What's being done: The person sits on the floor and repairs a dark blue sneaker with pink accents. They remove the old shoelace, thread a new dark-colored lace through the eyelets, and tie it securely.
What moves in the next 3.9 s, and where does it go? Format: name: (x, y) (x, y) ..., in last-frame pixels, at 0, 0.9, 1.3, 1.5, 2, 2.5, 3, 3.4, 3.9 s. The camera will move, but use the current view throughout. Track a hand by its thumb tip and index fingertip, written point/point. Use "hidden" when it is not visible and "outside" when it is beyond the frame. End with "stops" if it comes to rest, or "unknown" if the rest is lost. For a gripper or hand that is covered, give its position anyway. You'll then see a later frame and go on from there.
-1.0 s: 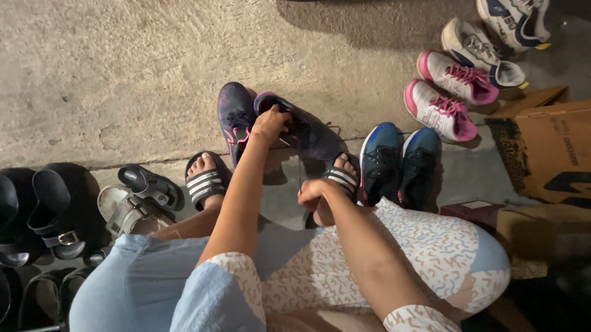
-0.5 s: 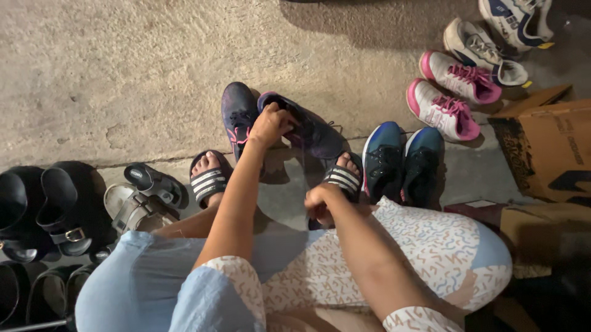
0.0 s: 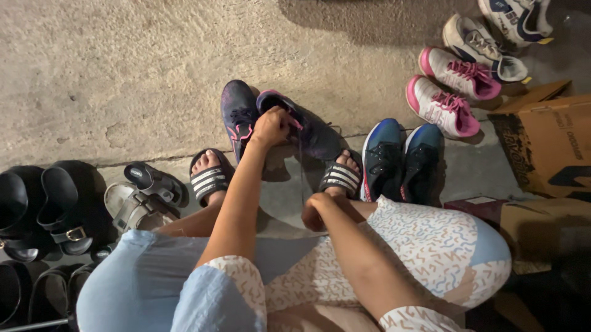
dark blue sneaker with pink accents: (303, 126) (321, 79) (344, 162) (337, 201) (342, 227) (372, 238) (363, 244) (343, 225) (315, 183)
dark shoelace: (301, 168) (343, 121) (453, 216) (385, 269) (362, 248) (442, 261) (440, 215) (362, 214) (304, 176)
left hand: (290, 126)/(292, 119) (306, 96)/(299, 90) (308, 184)/(302, 175) (307, 221)/(297, 204) (304, 237)/(300, 226) (304, 240)/(309, 232) (300, 242)/(309, 235) (293, 232)/(310, 223) (271, 193)/(301, 188)
right hand: (311, 223)/(313, 224) (357, 161)/(363, 165) (512, 233)/(450, 220) (451, 305)/(394, 273) (386, 257)/(347, 238) outside outside/(539, 266) (436, 285)/(403, 258) (316, 215)/(314, 212)

